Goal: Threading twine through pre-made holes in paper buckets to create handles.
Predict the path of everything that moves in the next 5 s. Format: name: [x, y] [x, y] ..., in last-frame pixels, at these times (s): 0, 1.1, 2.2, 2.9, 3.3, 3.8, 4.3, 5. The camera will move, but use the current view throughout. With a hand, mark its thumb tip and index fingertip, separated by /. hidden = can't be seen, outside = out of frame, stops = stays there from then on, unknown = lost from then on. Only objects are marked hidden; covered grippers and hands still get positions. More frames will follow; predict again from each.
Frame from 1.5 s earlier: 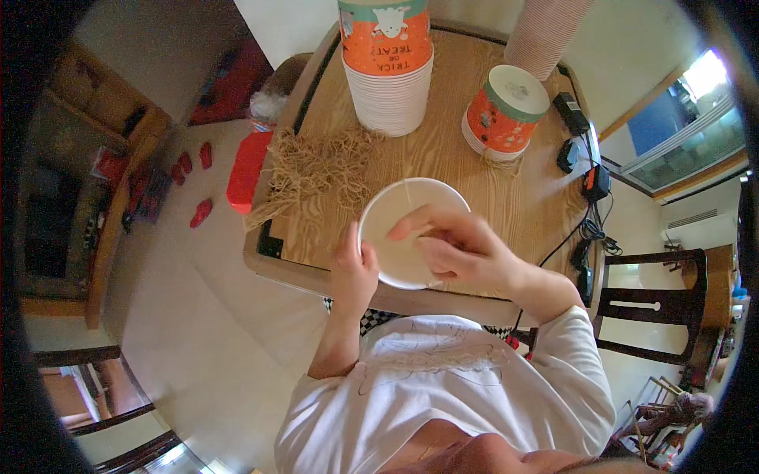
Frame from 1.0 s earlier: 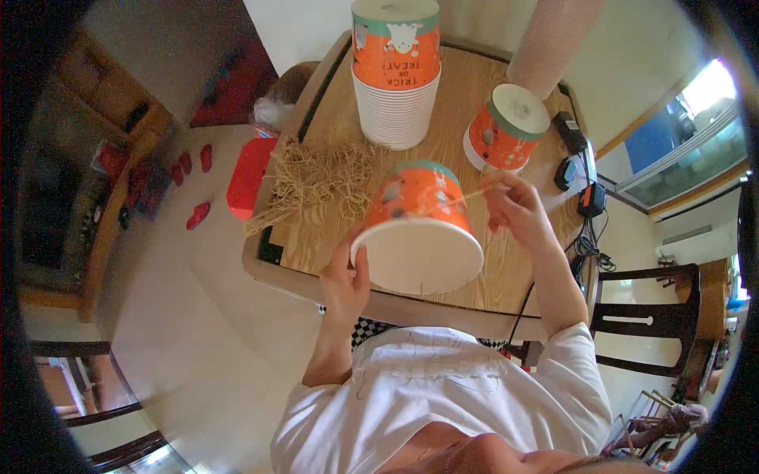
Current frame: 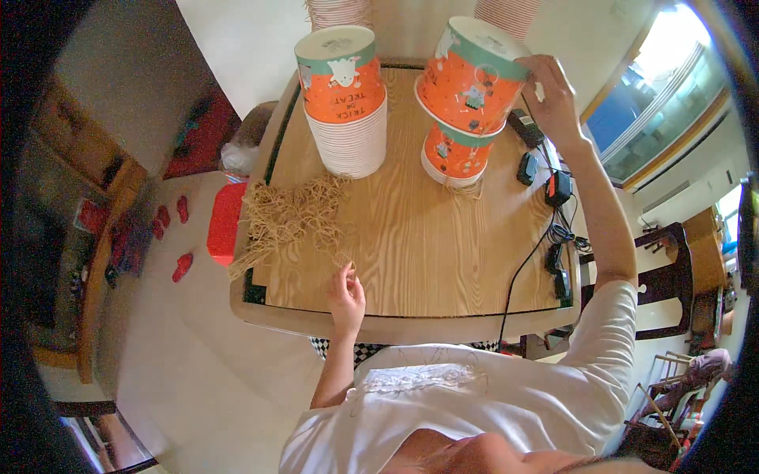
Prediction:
orange Halloween paper bucket: [472, 81] [462, 126] [461, 133] [460, 134] [461, 134] [453, 139] stops
left hand: [356, 281]/[350, 265] [353, 279]/[353, 271] [355, 279]/[356, 272] [355, 281]/[357, 272] [356, 280]/[356, 272] [357, 278]/[358, 272] [361, 268]/[358, 261] [364, 159]/[363, 142]
right hand: [529, 83]/[521, 62] [485, 134]/[472, 109] [481, 144]/[470, 127] [480, 153]/[469, 129] [476, 157]/[468, 128] [453, 125]/[446, 105] [349, 61]/[351, 53] [349, 59]/[350, 51]

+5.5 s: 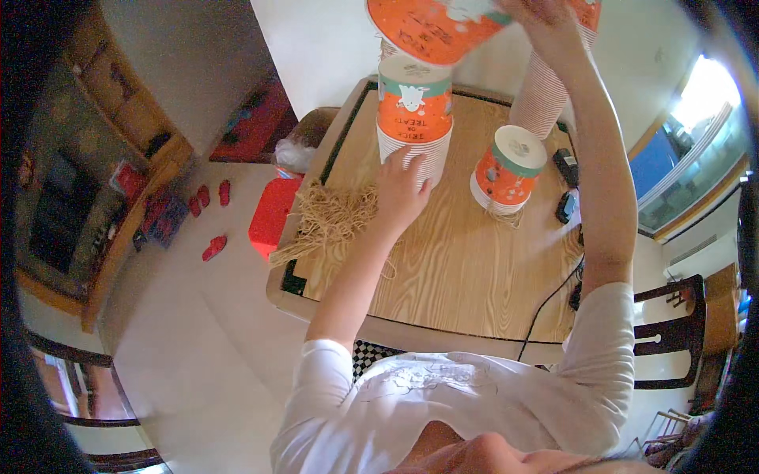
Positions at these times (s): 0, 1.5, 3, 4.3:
orange Halloween paper bucket: [436, 24] [443, 319] [436, 324] [434, 321]
piece of brown twine: [389, 269] [421, 229] [443, 272] [455, 270]
left hand: [428, 179]/[419, 154] [385, 235]/[383, 236] [446, 285]/[444, 252] [450, 276]/[447, 274]
right hand: [507, 3]/outside [462, 228]/[461, 222] [455, 277]/[456, 272] [475, 274]/[479, 267]

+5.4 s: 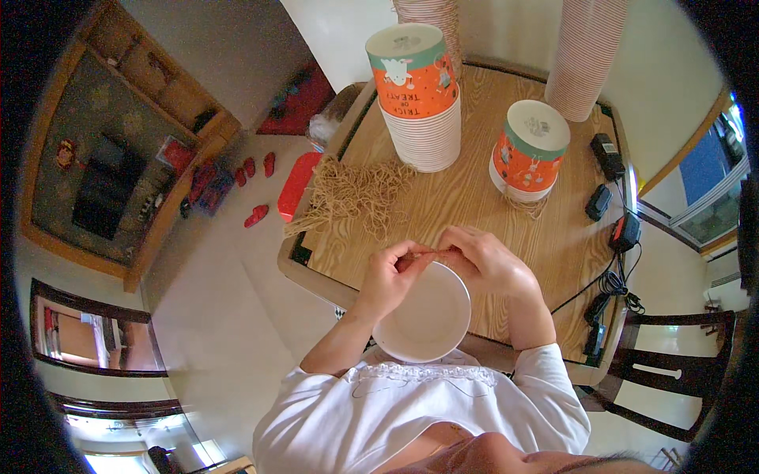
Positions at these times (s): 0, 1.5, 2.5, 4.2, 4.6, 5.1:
orange Halloween paper bucket: [420, 312] [417, 314] [455, 314] stops
piece of brown twine: [433, 252] [451, 274] [442, 257] [434, 265] stops
left hand: [432, 258]/[429, 254] [443, 286]/[440, 279] [442, 259]/[443, 260] [433, 271]/[439, 263] [433, 267]/[432, 262] [428, 257]/[431, 263]
right hand: [444, 260]/[450, 252] [459, 276]/[457, 273] [443, 252]/[445, 247] [436, 255]/[442, 252] [441, 256]/[446, 252] [444, 263]/[445, 257]

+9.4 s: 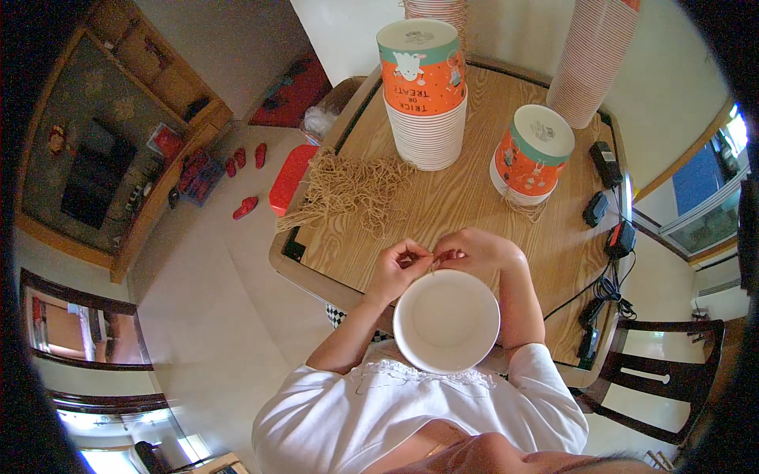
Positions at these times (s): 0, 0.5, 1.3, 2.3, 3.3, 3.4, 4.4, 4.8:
orange Halloween paper bucket: [446, 320] [441, 320] [440, 314] [436, 318] [436, 311] [434, 311] [446, 311] [446, 311]
piece of brown twine: [433, 263] [425, 262] [417, 259] [410, 261] [405, 258] [405, 258] [416, 253] [414, 258]
left hand: [430, 260]/[427, 258] [426, 257]/[422, 259] [415, 254]/[412, 253] [408, 251]/[406, 250] [402, 261]/[402, 255] [402, 258]/[402, 251] [414, 266]/[414, 261] [405, 264]/[404, 255]
right hand: [442, 270]/[438, 261] [432, 269]/[426, 261] [421, 265]/[416, 260] [413, 270]/[409, 268] [414, 259]/[411, 260] [413, 256]/[411, 257] [421, 240]/[420, 238] [423, 258]/[421, 254]

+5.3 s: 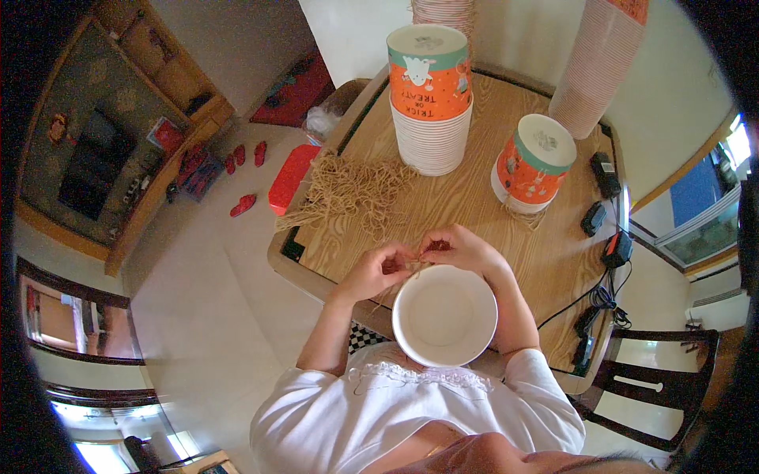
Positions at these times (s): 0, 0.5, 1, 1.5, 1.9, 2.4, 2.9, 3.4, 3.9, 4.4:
left hand: [410, 274]/[412, 256] [401, 276]/[404, 266] [415, 284]/[411, 276] [409, 267]/[406, 265] [410, 275]/[415, 269] [415, 271]/[414, 267] [413, 263]/[420, 262] stops

